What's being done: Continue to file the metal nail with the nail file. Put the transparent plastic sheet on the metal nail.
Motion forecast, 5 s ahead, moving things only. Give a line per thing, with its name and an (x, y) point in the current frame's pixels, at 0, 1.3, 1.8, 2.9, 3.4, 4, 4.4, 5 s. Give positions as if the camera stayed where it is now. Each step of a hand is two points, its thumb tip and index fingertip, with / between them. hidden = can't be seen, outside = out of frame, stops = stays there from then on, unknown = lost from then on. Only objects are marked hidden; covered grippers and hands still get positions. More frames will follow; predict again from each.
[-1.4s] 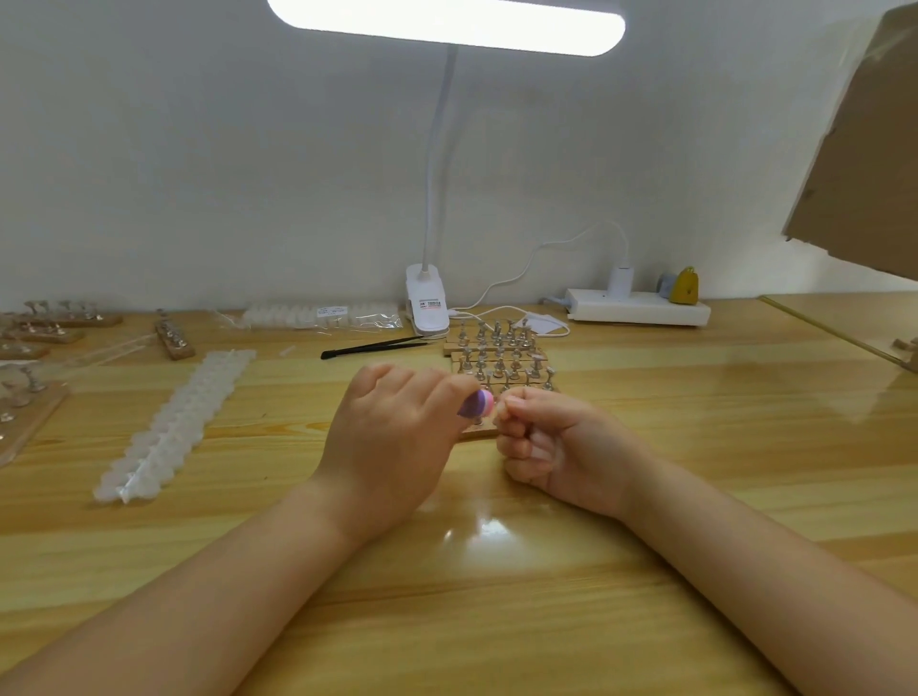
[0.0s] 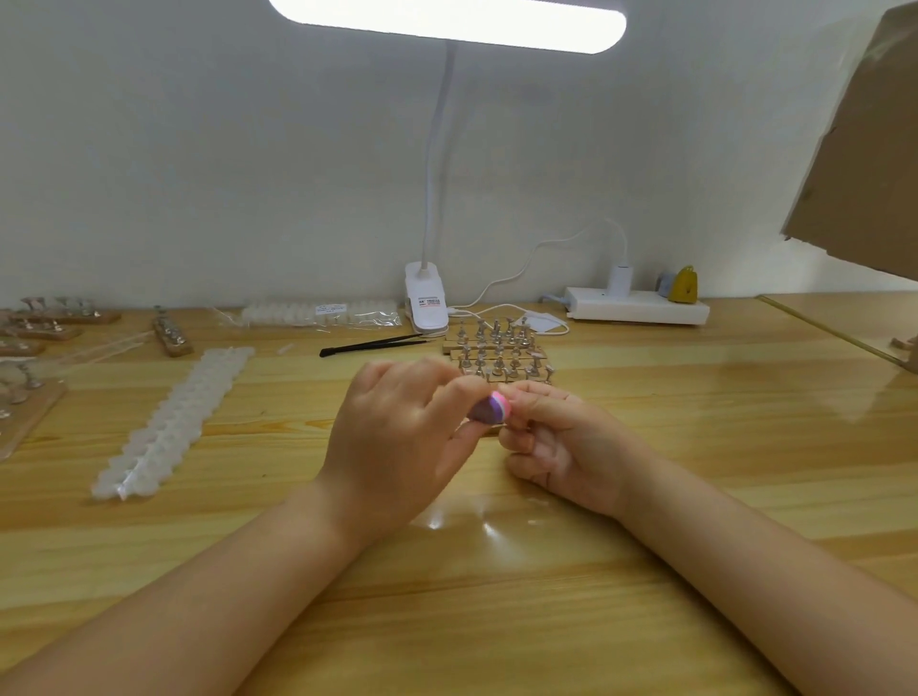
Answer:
purple and pink nail buffer: (489, 409) (484, 412) (482, 408) (476, 481) stops
clear nail tip: hidden hidden (499, 390) (488, 404) (526, 358) (521, 382) (518, 395) (477, 407)
metal nail stand: hidden hidden hidden hidden (518, 410) (517, 409) (518, 408) (485, 420)
left hand: (483, 408)/(484, 384) (480, 415)/(474, 400) (482, 408)/(477, 398) (496, 440)/(495, 410) (480, 412)/(471, 394) (460, 398)/(448, 383) (457, 397)/(444, 388) (489, 416)/(477, 402)
right hand: (492, 401)/(499, 405) (500, 410)/(508, 417) (503, 394)/(504, 396) (485, 418)/(477, 435) (518, 354)/(515, 396) (510, 397)/(522, 409) (519, 397)/(520, 402) (487, 417)/(478, 413)

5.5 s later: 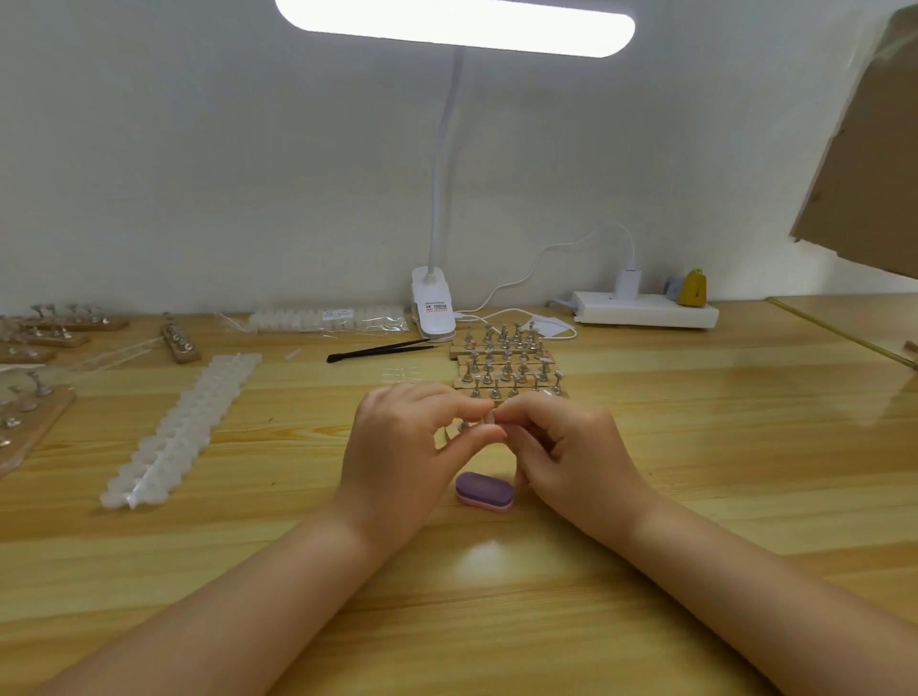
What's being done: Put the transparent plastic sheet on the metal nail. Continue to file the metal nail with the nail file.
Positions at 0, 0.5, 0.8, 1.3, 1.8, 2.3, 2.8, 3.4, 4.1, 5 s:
purple and pink nail buffer: (485, 491) (485, 491) (485, 491) (485, 491) (485, 491) (485, 491) (485, 491) (485, 491) (485, 491) (497, 408)
clear plastic strip of nail tips: (400, 375) (400, 375) (400, 375) (400, 375) (422, 337) (477, 351) (487, 354) (484, 357) hidden hidden
clear nail tip: (491, 418) (530, 393) (529, 399) (532, 397) (532, 397) hidden hidden hidden hidden hidden
clear nail tip: hidden hidden hidden hidden hidden (489, 407) (485, 416) (488, 415) (509, 398) hidden
metal nail stand: (498, 429) (531, 409) (525, 414) (524, 415) hidden hidden hidden hidden hidden hidden
left hand: (513, 432)/(496, 411) (452, 391)/(462, 382) (449, 388)/(462, 385) (399, 409)/(358, 435) (417, 374)/(402, 368) (474, 390)/(466, 385) (472, 410)/(468, 416) (480, 408)/(487, 422) (496, 444)/(500, 424) (491, 419)/(503, 385)
right hand: (502, 426)/(490, 424) (527, 400)/(527, 410) (521, 403)/(522, 411) (538, 410)/(557, 446) (516, 404)/(533, 445) (487, 411)/(481, 418) (482, 421)/(486, 430) (492, 423)/(487, 426) (517, 401)/(507, 400) (510, 407)/(505, 410)

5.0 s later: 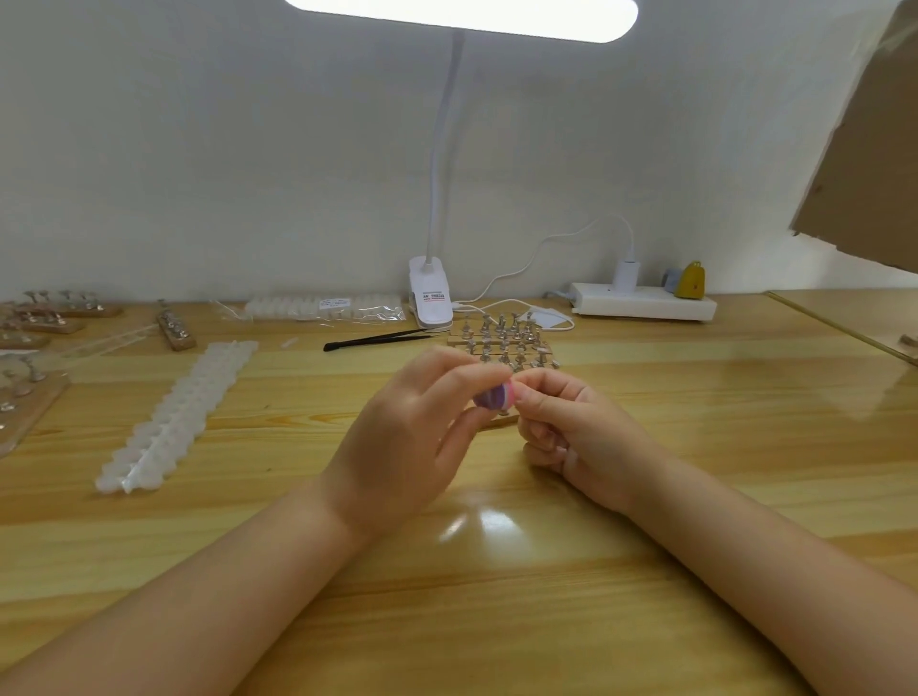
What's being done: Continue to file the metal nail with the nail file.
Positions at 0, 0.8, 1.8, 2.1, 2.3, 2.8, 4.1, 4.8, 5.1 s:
purple and pink nail buffer: (493, 396) (471, 392) (458, 386) (457, 392) (495, 398) (471, 389) (468, 386) (469, 389) (471, 393)
left hand: (487, 407)/(500, 373) (469, 401)/(476, 367) (464, 392)/(459, 373) (461, 398)/(459, 380) (495, 400)/(491, 375) (463, 392)/(472, 368) (474, 390)/(472, 367) (471, 382)/(464, 374) (476, 385)/(463, 385)
right hand: (507, 395)/(501, 398) (508, 393)/(502, 397) (504, 399)/(494, 400) (505, 400)/(493, 403) (505, 398)/(497, 404) (506, 398)/(497, 401) (506, 398)/(499, 400) (508, 396)/(522, 412) (507, 399)/(522, 413)

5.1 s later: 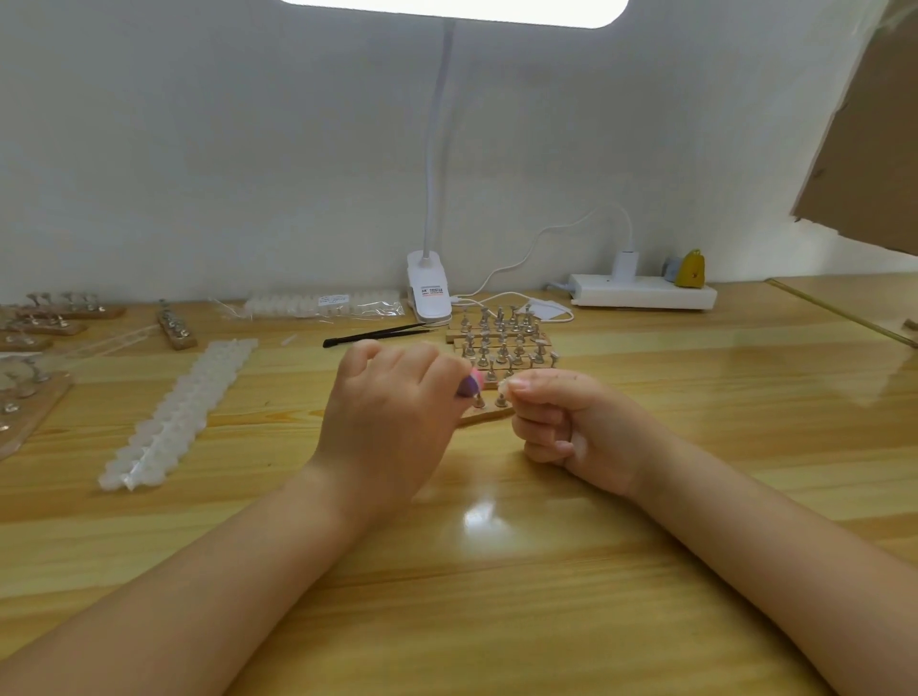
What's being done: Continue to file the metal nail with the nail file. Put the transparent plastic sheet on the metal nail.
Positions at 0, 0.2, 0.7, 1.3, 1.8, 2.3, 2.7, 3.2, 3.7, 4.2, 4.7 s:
purple and pink nail buffer: (469, 385) (507, 390) (483, 386) (485, 388) (490, 392) (470, 411) (476, 453) stops
clear nail tip: (503, 385) (504, 384) (504, 381) (505, 379) (510, 375) (513, 371) (502, 383) (505, 392) (510, 387) (496, 377) (484, 387)
left hand: (473, 377)/(460, 377) (503, 386)/(496, 368) (484, 390)/(490, 367) (486, 397)/(500, 371) (494, 394)/(502, 375) (478, 415)/(482, 401) (501, 403)/(508, 376) (453, 380)/(440, 358) (463, 393)/(453, 375) (478, 391)/(469, 375) (486, 403)/(481, 384)
right hand: (504, 390)/(519, 403) (507, 389)/(512, 394) (510, 387)/(513, 386) (512, 383)/(512, 385) (514, 381)/(514, 383) (515, 368)/(513, 380) (503, 384)/(494, 403) (506, 388)/(503, 403) (500, 385)/(506, 395) (499, 388)/(497, 389) (496, 396)/(485, 393)

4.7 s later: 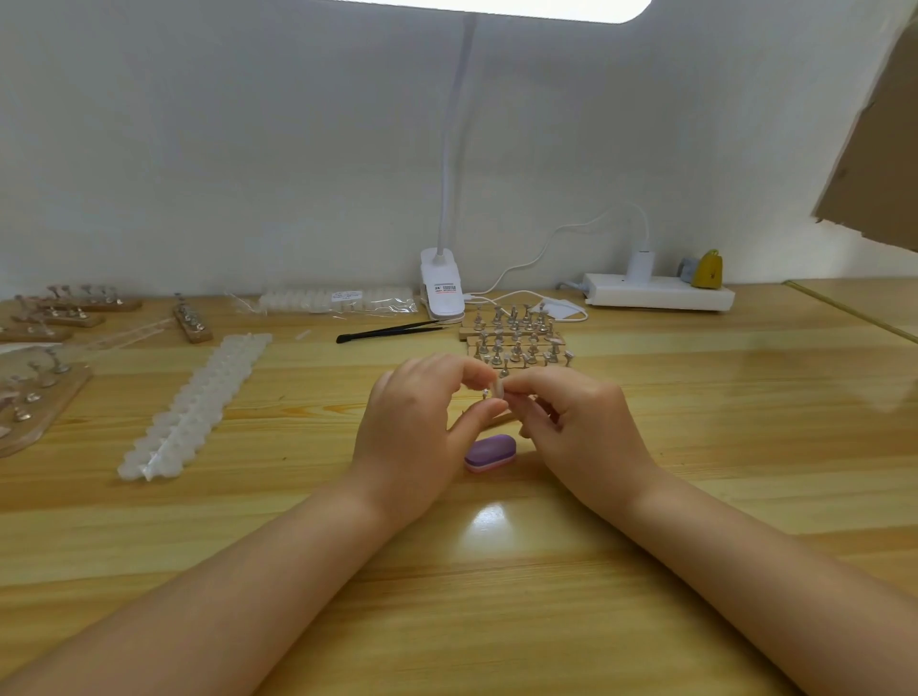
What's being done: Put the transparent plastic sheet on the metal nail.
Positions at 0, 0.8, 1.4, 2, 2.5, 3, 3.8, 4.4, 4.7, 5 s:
clear nail tip: (499, 386) (510, 383) (504, 392) hidden hidden hidden (524, 380) stops
metal nail stand: (506, 397) (514, 395) (511, 398) (506, 402) (498, 418) (504, 415) (521, 396) stops
wooden nail stand base: (504, 414) (504, 414) (501, 415) (494, 415) (486, 417) (486, 418) (502, 411) stops
left hand: (502, 402)/(496, 383) (457, 377)/(452, 345) (473, 396)/(469, 364) (469, 400)/(479, 386) (467, 400)/(478, 383) (466, 402)/(479, 384) (468, 401)/(478, 384) (431, 389)/(399, 378) (413, 378)/(403, 364) (413, 381)/(401, 352)
right hand: (511, 395)/(500, 392) (510, 390)/(507, 389) (509, 386)/(503, 381) (502, 403)/(501, 392) (506, 406)/(493, 402) (537, 433)/(534, 425) (516, 387)/(522, 400) (514, 403)/(534, 434) (508, 407)/(525, 440) (508, 407)/(523, 442)

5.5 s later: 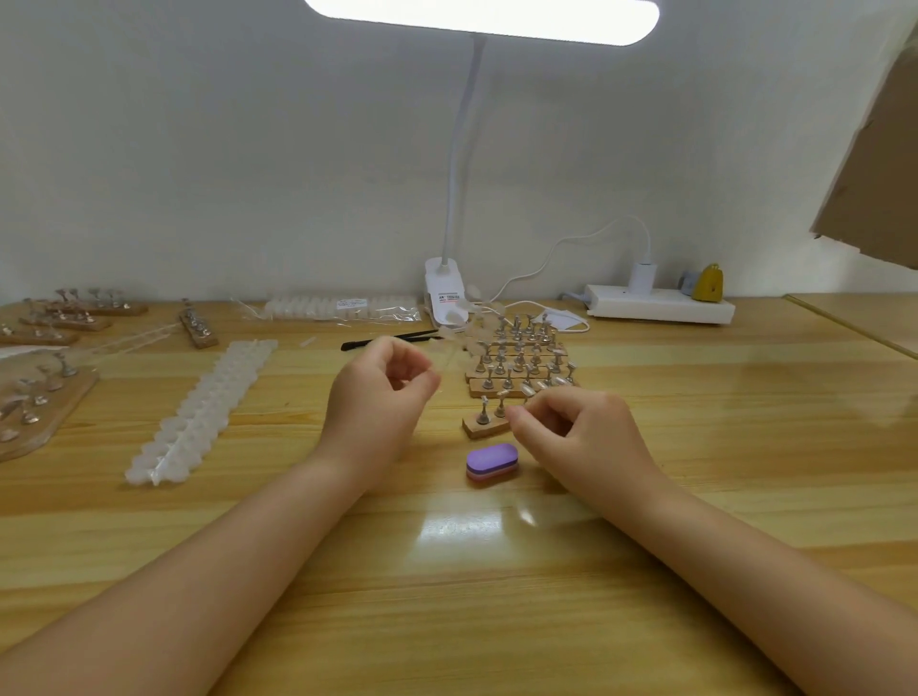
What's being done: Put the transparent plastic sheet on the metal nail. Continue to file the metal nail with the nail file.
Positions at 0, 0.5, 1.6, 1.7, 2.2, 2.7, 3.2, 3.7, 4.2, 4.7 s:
purple and pink nail buffer: (492, 461) (492, 461) (492, 461) (492, 461) (499, 447) (505, 435) (498, 391) (515, 380) (496, 396) (527, 387)
clear plastic strip of nail tips: (456, 349) (497, 349) (457, 335) (432, 374) (434, 385) (434, 385) hidden hidden hidden hidden
clear nail tip: hidden (499, 404) (524, 381) (519, 383) (521, 384) (520, 384) (525, 388) (521, 387) (517, 386) hidden
left hand: (437, 371)/(429, 367) (482, 391)/(467, 386) (435, 369)/(422, 353) (419, 387)/(409, 367) (515, 420)/(508, 435) (506, 434)/(511, 408) (485, 402)/(490, 376) (496, 394)/(505, 361) (488, 401)/(497, 371) (511, 394)/(520, 361)
right hand: (505, 409)/(512, 437) (494, 408)/(497, 424) (529, 383)/(520, 390) (526, 387)/(514, 392) (527, 390)/(514, 392) (527, 390)/(512, 394) (530, 392)/(544, 409) (525, 397)/(524, 400) stops

